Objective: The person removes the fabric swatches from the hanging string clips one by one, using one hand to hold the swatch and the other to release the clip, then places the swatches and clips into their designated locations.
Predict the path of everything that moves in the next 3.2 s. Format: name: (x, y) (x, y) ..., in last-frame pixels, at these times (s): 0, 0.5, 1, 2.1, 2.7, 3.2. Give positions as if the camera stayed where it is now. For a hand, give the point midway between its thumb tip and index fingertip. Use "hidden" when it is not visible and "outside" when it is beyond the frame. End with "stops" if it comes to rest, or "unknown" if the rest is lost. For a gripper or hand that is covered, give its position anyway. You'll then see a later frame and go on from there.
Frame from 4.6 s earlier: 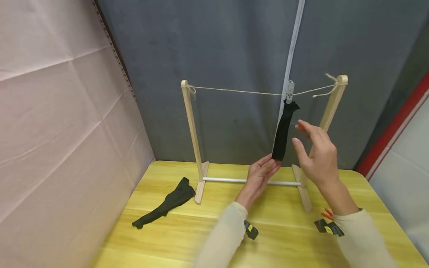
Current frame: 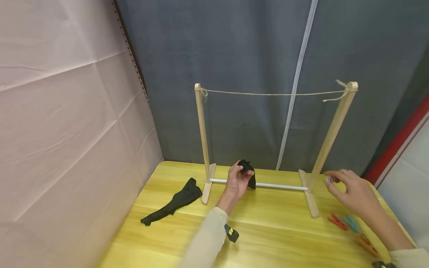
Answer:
black fabric swatch: (247, 171) (236, 172) (212, 170) (186, 189) (180, 200) (180, 201)
gray clothespin clip: (328, 181) (328, 195) (336, 211) (339, 221) stops
left hand: (243, 169) (232, 171) (204, 169) (173, 187) (161, 207) (155, 215)
right hand: (326, 181) (324, 196) (330, 211) (332, 221) (333, 223) (337, 225)

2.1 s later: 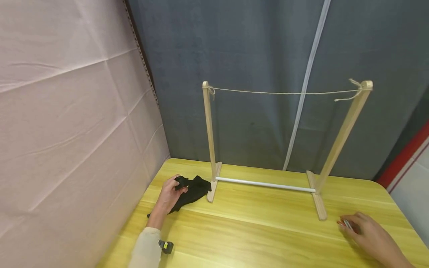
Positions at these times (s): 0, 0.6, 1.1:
black fabric swatch: (192, 187) (186, 197) (185, 199)
left hand: (179, 184) (167, 204) (161, 211)

